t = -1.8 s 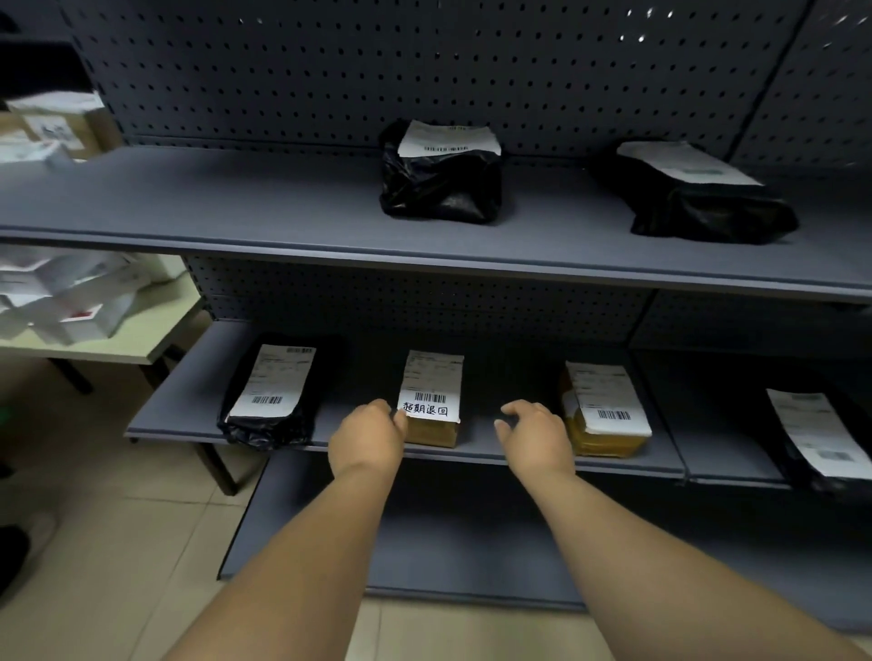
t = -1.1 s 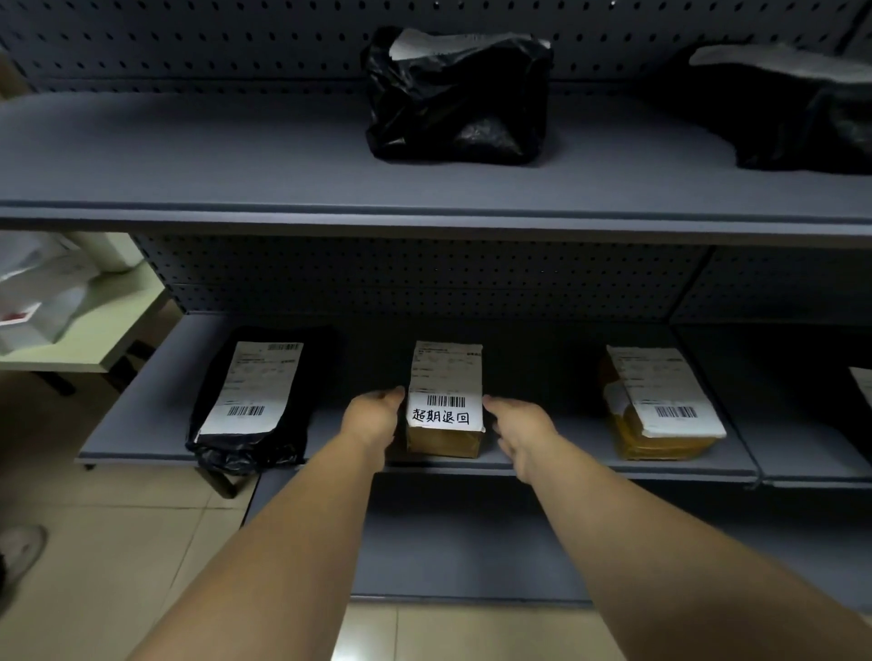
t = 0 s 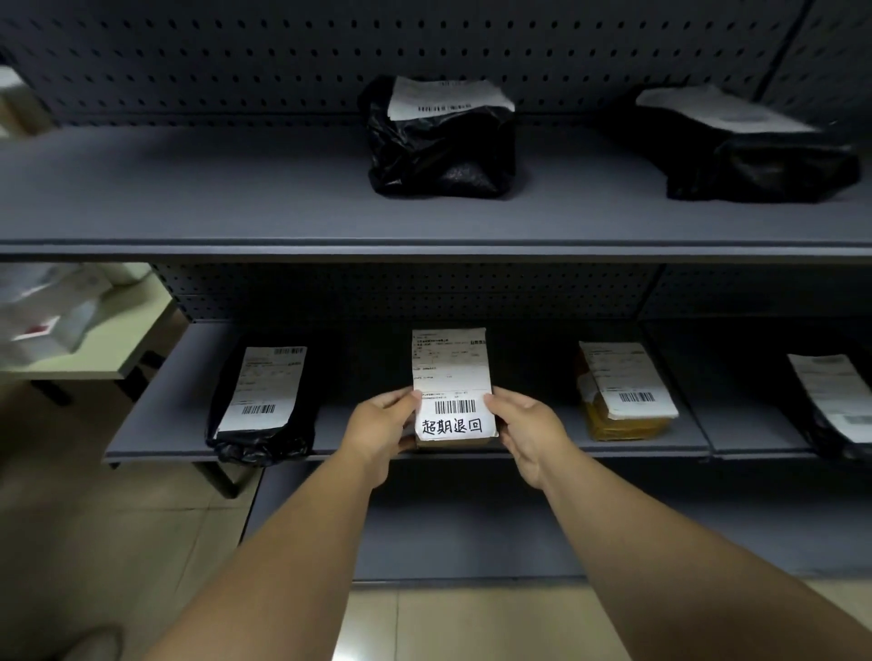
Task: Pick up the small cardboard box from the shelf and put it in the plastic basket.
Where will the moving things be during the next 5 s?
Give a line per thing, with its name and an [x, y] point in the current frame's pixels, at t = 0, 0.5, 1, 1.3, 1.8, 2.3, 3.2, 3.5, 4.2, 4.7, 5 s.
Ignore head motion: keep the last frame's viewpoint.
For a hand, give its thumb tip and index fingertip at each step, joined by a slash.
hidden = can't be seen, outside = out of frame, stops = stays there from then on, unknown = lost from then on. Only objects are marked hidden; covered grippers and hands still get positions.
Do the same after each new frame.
small cardboard box with handwritten label: [452, 387] [477, 398] [511, 388] [582, 396] outside outside outside outside outside outside outside
left hand: [419, 392]/[422, 389] [437, 403]/[441, 395] [467, 389]/[476, 383] [537, 395]/[542, 388] outside outside outside outside outside outside outside
right hand: [481, 398]/[481, 391] [505, 414]/[502, 399] [540, 405]/[538, 391] [612, 420]/[611, 405] outside outside outside outside outside outside outside

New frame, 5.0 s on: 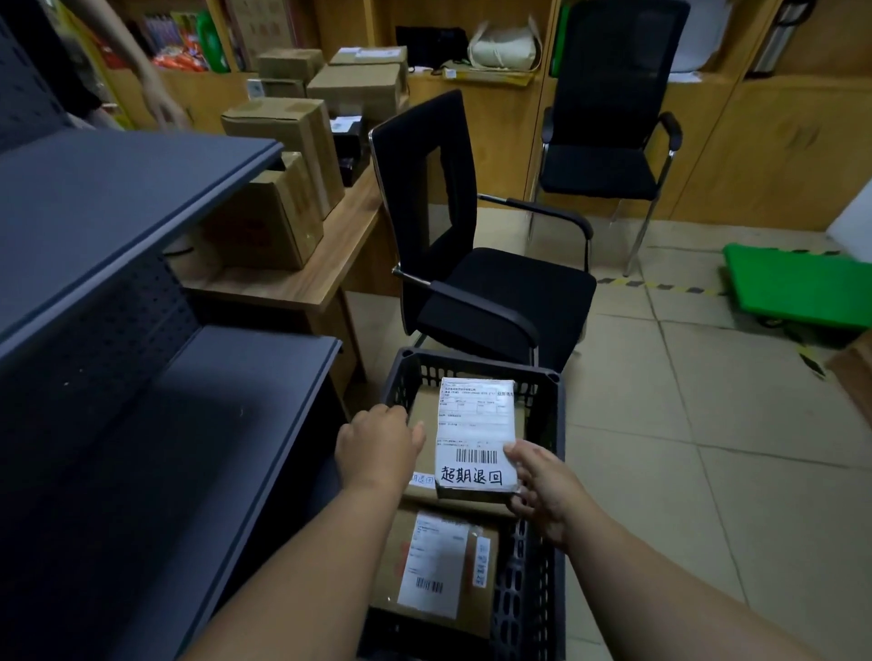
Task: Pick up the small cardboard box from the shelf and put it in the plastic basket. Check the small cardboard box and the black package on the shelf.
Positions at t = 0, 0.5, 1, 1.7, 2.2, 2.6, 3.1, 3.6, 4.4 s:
small cardboard box with handwritten label: [477, 438] [454, 409] [444, 415] [443, 407] [443, 407] [443, 407] [443, 407] [443, 407] hidden
left hand: [418, 412]/[402, 419] [422, 397]/[427, 416] [419, 411]/[426, 414] [418, 402]/[425, 407] [423, 384]/[418, 392] [416, 405]/[404, 408] [224, 563]/[207, 566] outside unknown
right hand: [500, 451]/[498, 449] [472, 417]/[472, 416] [458, 423]/[460, 420] [456, 414]/[459, 414] [471, 409]/[481, 403] [482, 416]/[485, 405] [351, 513]/[363, 493] outside unknown

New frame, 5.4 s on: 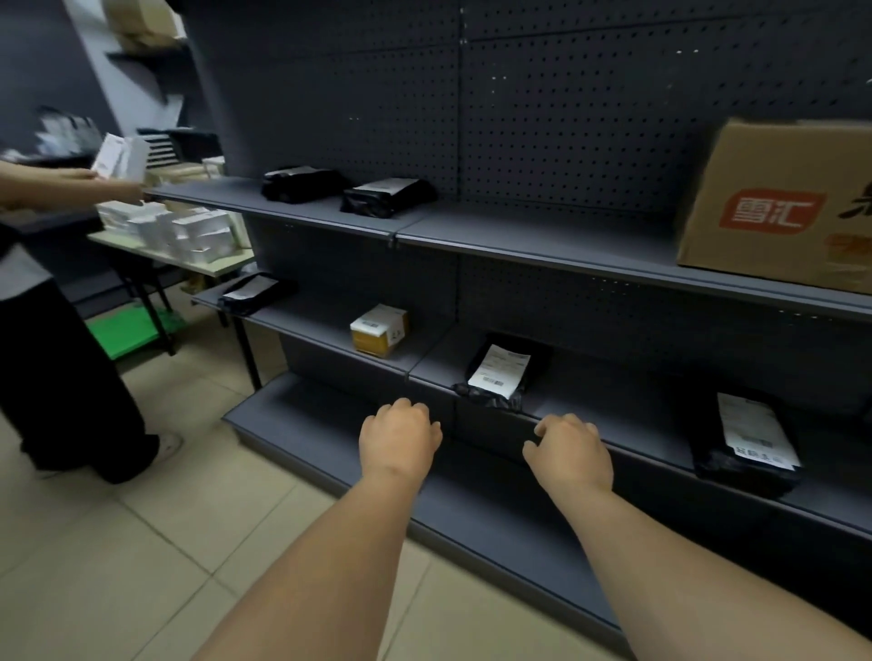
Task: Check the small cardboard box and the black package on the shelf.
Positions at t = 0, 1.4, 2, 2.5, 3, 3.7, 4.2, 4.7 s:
small yellow-taped cardboard box: [380, 330] [380, 330] [380, 330] [380, 330] [381, 328] [369, 312] [356, 310] [361, 309]
left hand: [434, 411]/[416, 419] [259, 312]/[253, 316] [309, 297]/[303, 304] [342, 307]/[341, 317] [362, 313]/[365, 321] [350, 305]/[353, 307] stops
right hand: [531, 432]/[538, 421] [320, 335]/[332, 332] [350, 318]/[362, 319] [378, 324]/[384, 336] [399, 331]/[398, 337] [379, 320]/[384, 323] [365, 323]/[367, 315] [369, 320]/[372, 314]

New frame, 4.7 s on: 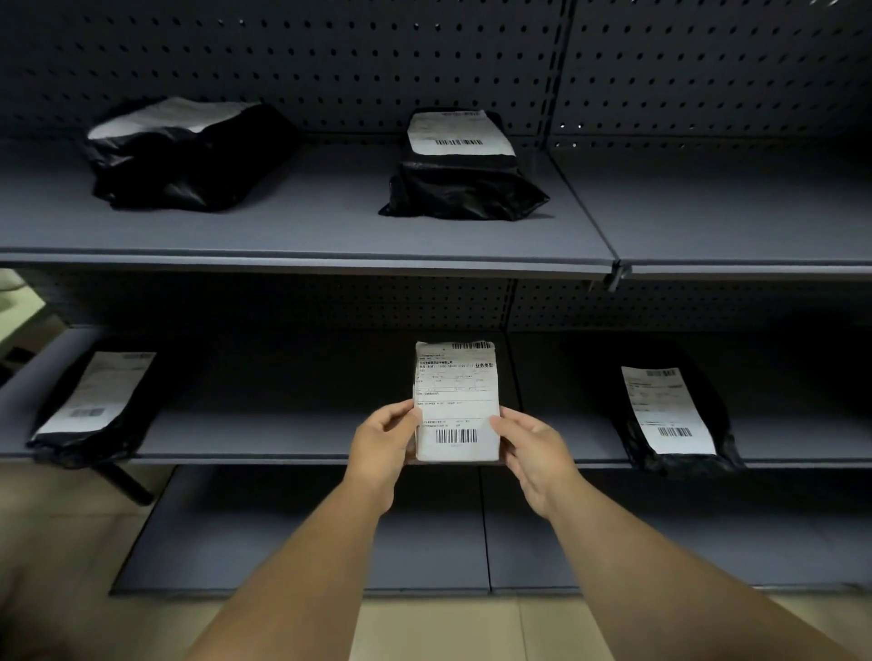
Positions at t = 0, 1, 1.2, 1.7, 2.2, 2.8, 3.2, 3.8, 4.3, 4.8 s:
left hand: [415, 409]/[418, 401] [411, 389]/[406, 392] [404, 386]/[404, 394] [449, 397]/[437, 393] [592, 438]/[568, 440] [767, 493]/[731, 497] [697, 448]/[680, 464] [614, 410]/[623, 430] [619, 402]/[623, 414] [642, 409]/[631, 418]
right hand: [488, 420]/[484, 407] [465, 400]/[467, 404] [472, 392]/[471, 398] [504, 401]/[511, 385] [664, 443]/[665, 422] [860, 505]/[849, 482] [802, 461]/[796, 445] [721, 421]/[714, 434] [696, 398]/[680, 418] [709, 409]/[699, 421]

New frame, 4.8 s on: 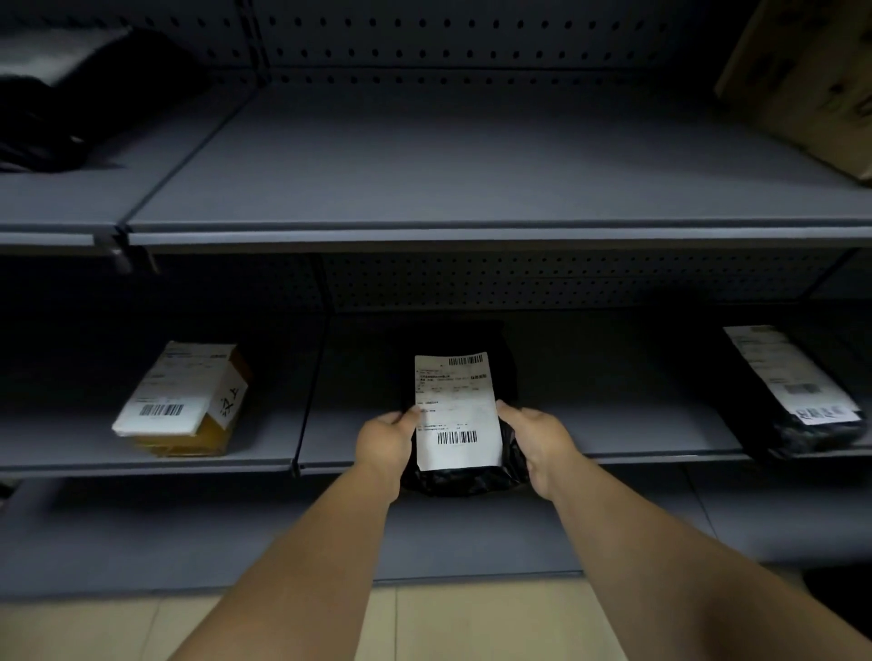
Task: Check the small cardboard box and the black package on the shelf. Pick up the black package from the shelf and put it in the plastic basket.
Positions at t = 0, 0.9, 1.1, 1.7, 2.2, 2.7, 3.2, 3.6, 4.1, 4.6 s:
black package with printed label: [458, 412] [493, 432] [495, 431] [487, 419] [469, 417] stops
left hand: [416, 403]/[416, 412] [441, 453]/[446, 444] [441, 455]/[447, 445] [437, 430]/[447, 428] [429, 416]/[423, 417] [430, 409]/[419, 406] [472, 389]/[452, 377] [608, 414]/[573, 402] [849, 480]/[790, 464] outside/[819, 450]
right hand: [491, 402]/[487, 414] [535, 456]/[538, 443] [536, 458]/[539, 445] [523, 433]/[522, 426] [501, 427]/[504, 423] [496, 413]/[500, 411] [555, 397]/[563, 374] [684, 414]/[681, 388] outside outside

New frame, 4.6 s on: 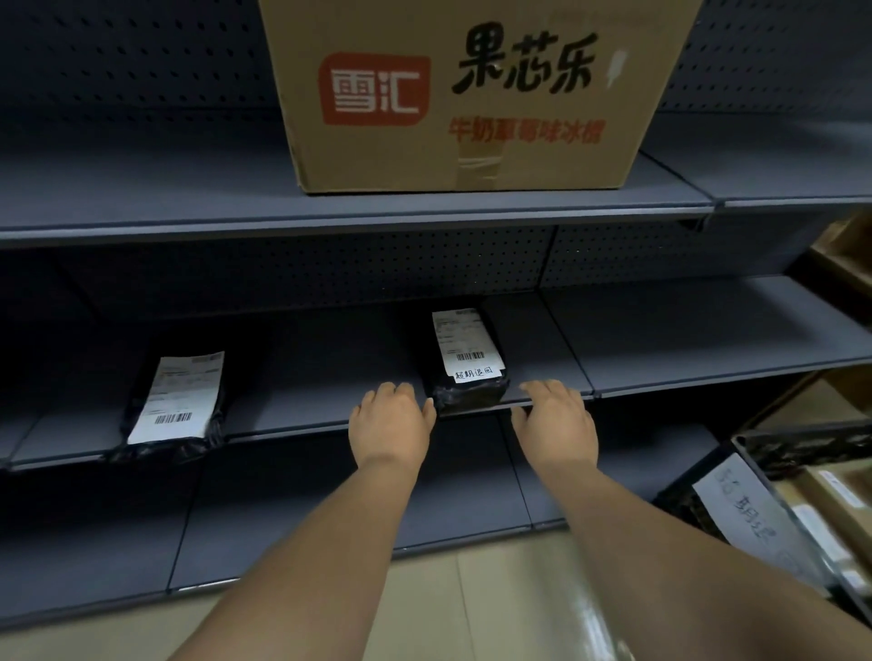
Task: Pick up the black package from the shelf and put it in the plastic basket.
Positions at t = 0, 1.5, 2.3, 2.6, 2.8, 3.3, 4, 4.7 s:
black package with handwritten label: [466, 354] [467, 354] [504, 355] [522, 364] [527, 370] [539, 412] [682, 482] outside
left hand: [426, 393]/[408, 396] [435, 347]/[432, 361] [475, 369]/[456, 360] [491, 386]/[461, 368] [495, 398]/[465, 376] [494, 440]/[475, 409] [613, 477]/[600, 439] [841, 382]/[809, 376]
right hand: [518, 399]/[523, 378] [485, 351]/[479, 365] [531, 369]/[525, 370] [551, 384]/[544, 376] [556, 396]/[545, 380] [567, 445]/[558, 425] [708, 518]/[681, 501] outside

